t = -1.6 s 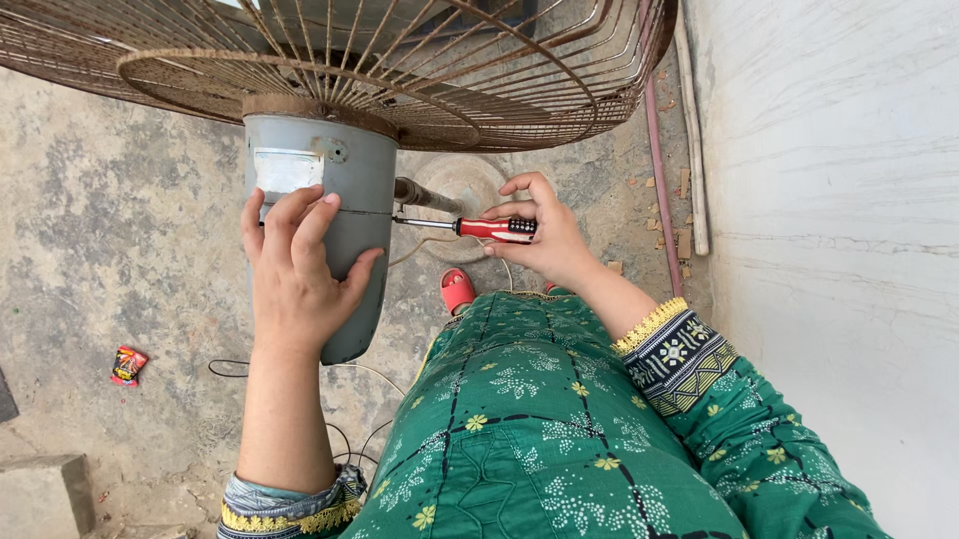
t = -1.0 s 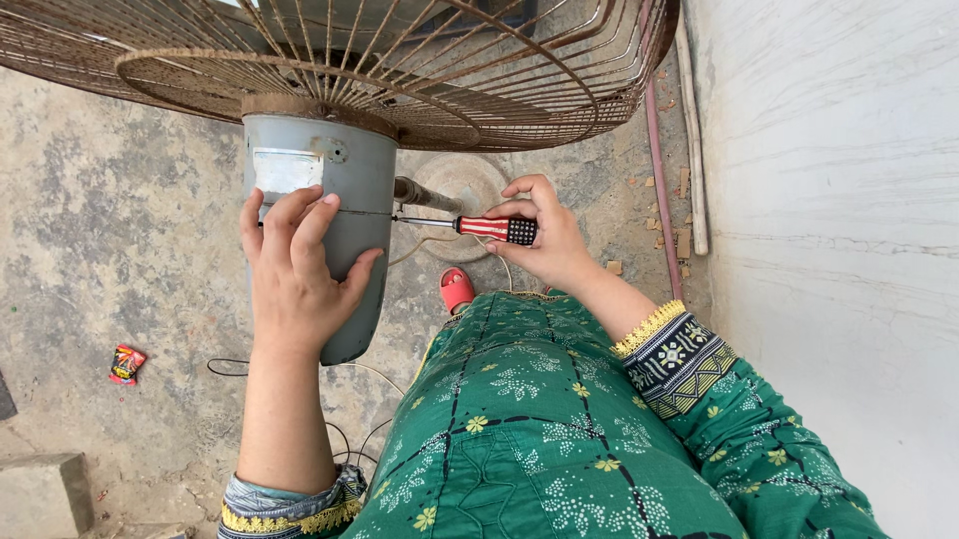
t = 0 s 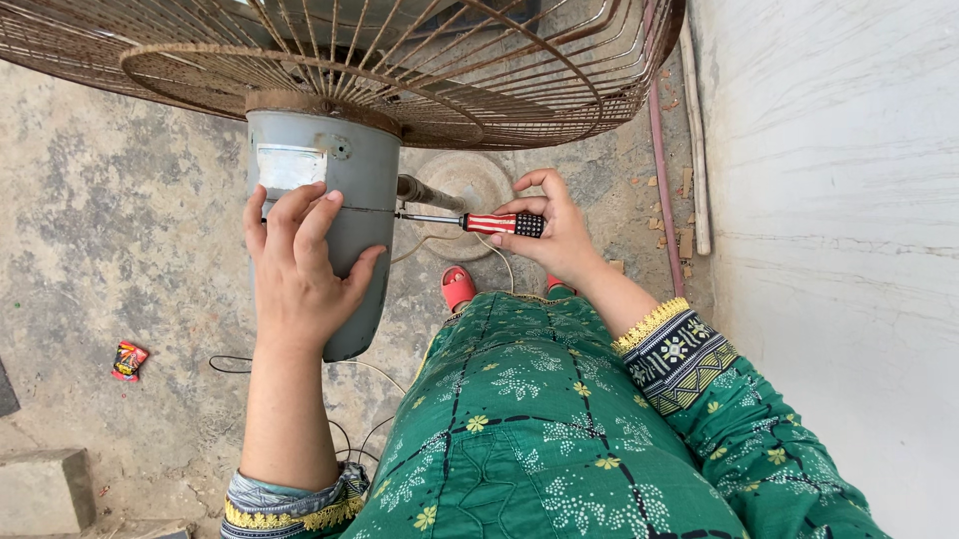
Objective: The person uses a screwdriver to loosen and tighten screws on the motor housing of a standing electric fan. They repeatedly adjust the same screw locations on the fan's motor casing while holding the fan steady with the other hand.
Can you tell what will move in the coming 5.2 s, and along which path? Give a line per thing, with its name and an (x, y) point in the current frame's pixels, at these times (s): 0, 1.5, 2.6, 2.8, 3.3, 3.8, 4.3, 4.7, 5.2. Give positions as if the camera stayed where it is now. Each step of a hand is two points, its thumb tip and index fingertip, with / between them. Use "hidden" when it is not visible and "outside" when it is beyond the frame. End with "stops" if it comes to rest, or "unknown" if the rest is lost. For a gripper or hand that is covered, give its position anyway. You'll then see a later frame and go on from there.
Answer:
rusty pedestal fan with grey motor: hidden (325, 130) (315, 137) (318, 139) (329, 149) (317, 141) (317, 145) (321, 148) (323, 154)
small dark screw: (397, 214) (398, 213) (389, 222) (390, 227) (397, 234) (392, 218) (392, 229) (395, 232) (397, 237)

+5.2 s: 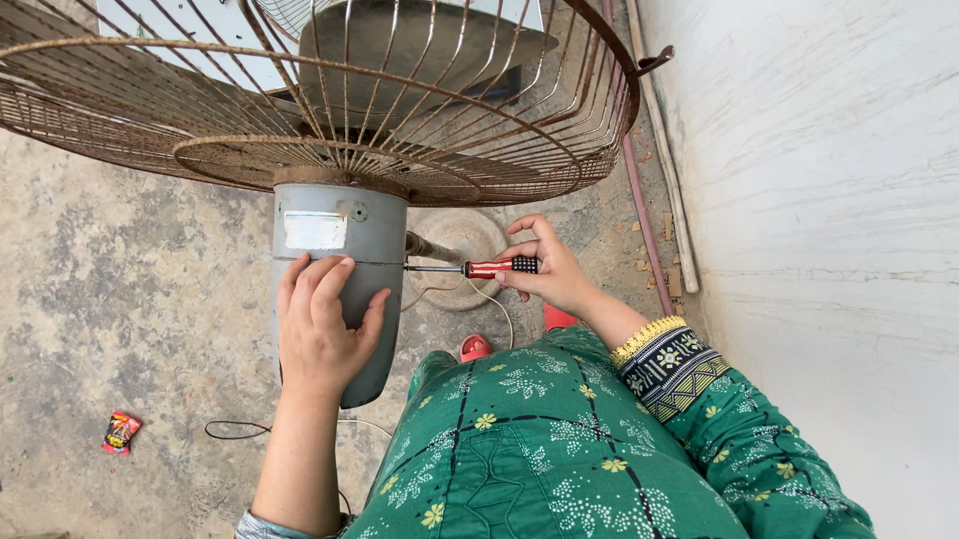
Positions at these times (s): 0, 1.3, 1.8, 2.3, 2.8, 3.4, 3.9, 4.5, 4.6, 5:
rusty pedestal fan with grey motor: (340, 196) (350, 194) (353, 194) (362, 192) stops
small dark screw: (406, 268) (414, 266) (417, 263) (423, 261) (430, 255) (441, 252) (443, 253) stops
left hand: (381, 290)/(346, 262) (385, 289)/(351, 264) (388, 289)/(354, 263) (392, 286)/(358, 260) (397, 287)/(368, 264) (400, 285)/(372, 259) (401, 287)/(371, 258) (399, 287)/(367, 256) stops

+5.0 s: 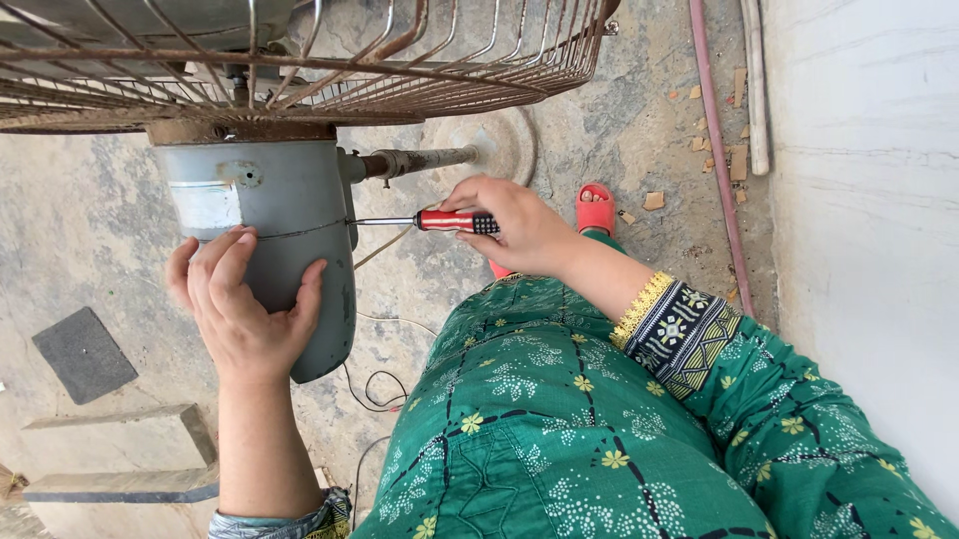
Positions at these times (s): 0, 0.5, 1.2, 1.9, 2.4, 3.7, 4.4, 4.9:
small dark screw: (349, 222) (341, 232) (333, 243) stops
right hand: (467, 239)/(457, 198) (445, 264)/(450, 193) (451, 253)/(445, 200) (456, 250)/(447, 195) (453, 257)/(451, 201) (453, 256)/(451, 203) stops

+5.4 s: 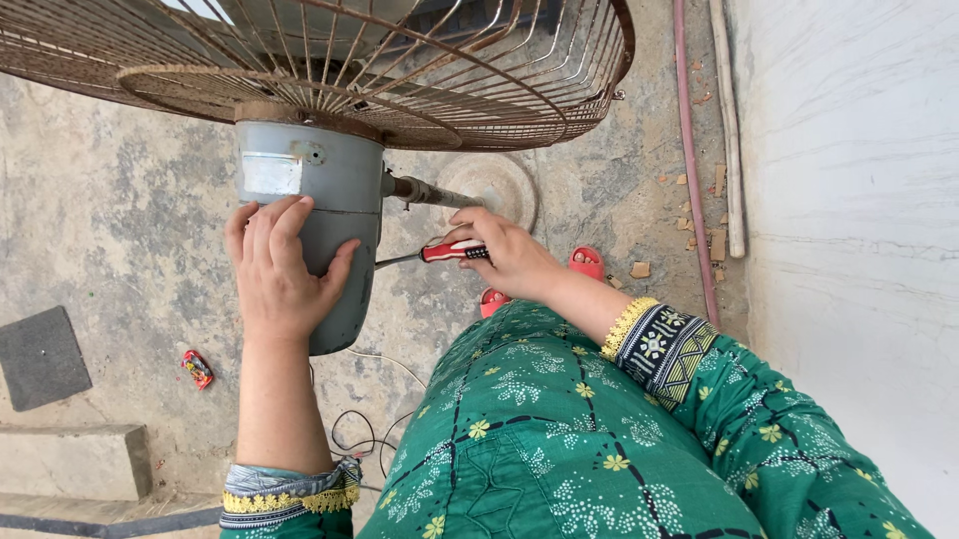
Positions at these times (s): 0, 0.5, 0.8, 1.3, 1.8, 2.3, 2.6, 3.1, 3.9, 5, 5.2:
stars-and-stripes handled screwdriver: (439, 253) (509, 233) (506, 236) (489, 241) (462, 263) (503, 255) (529, 254) (534, 246) (539, 245) (545, 284) (532, 345)
rusty pedestal fan with grey motor: (310, 136) (283, 124) stops
small dark screw: hidden hidden hidden hidden hidden hidden hidden hidden (484, 252) (514, 268) (492, 299)
left hand: (353, 240)/(305, 202) (378, 247)/(357, 215) (395, 291)/(382, 263) (401, 324)/(395, 293) (358, 352)/(366, 321) (400, 329)/(401, 299) (450, 288)/(453, 262) (478, 257)/(483, 234) (481, 253)/(487, 227) (512, 274)/(507, 249) (492, 304)/(483, 285)
right hand: (468, 262)/(461, 220) (530, 247)/(537, 205) (530, 251)/(537, 211) (512, 255)/(514, 213) (474, 282)/(498, 249) (509, 274)/(540, 245) (537, 268)/(556, 240) (548, 259)/(543, 228) (557, 257)/(539, 216) (542, 283)/(553, 268) (526, 342)/(543, 331)

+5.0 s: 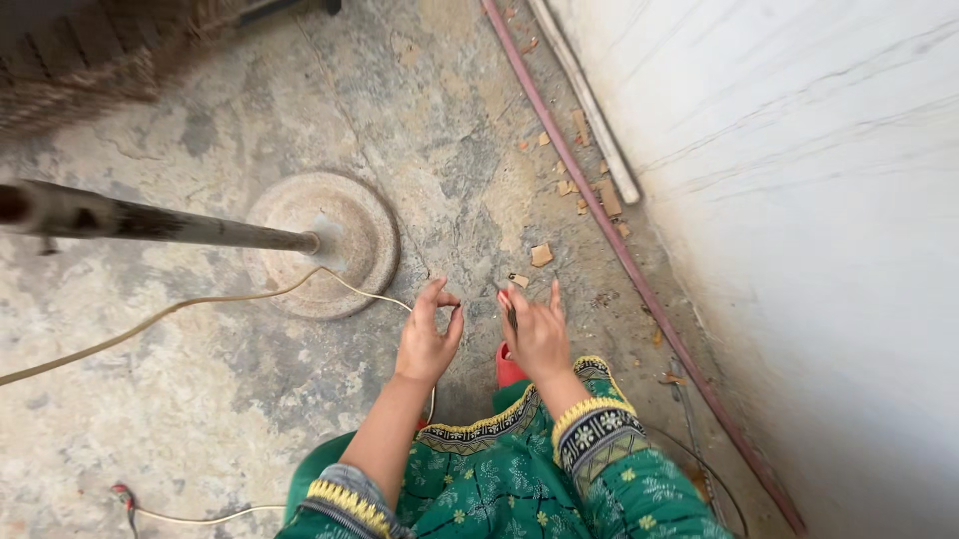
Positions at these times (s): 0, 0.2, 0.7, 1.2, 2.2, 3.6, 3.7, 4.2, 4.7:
stars-and-stripes handled screwdriver: (508, 308) (533, 401) outside hidden hidden hidden hidden hidden hidden
small dark screw: (457, 304) (447, 357) hidden hidden hidden hidden hidden hidden outside
left hand: (457, 314)/(439, 281) (449, 364)/(427, 339) unknown
right hand: (502, 309)/(512, 281) (519, 400)/(543, 372) unknown

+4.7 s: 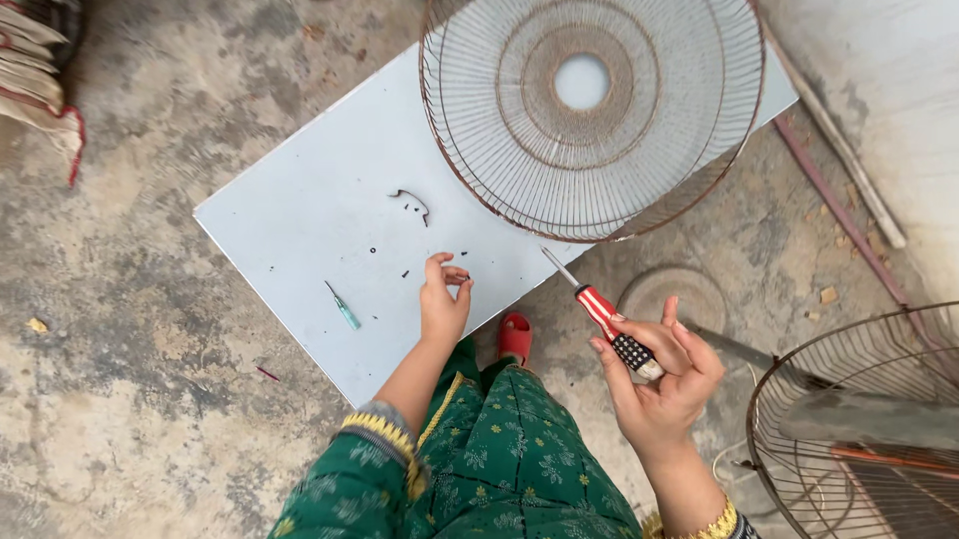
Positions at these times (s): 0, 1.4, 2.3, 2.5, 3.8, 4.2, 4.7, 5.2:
stars-and-stripes handled screwdriver: (601, 311) (613, 310) (636, 335) (707, 358) hidden outside outside outside
rusty pedestal fan with grey motor: (877, 427) (877, 427) (877, 427) (877, 427) (877, 427) (877, 427) outside outside
small dark screw: (469, 279) (532, 228) outside stops
left hand: (467, 282)/(449, 255) (466, 256)/(460, 227) (455, 292)/(446, 263) (462, 291)/(454, 259) unknown
right hand: (603, 342)/(675, 327) (608, 337)/(662, 327) (628, 364)/(696, 361) (687, 392)/(797, 406) unknown

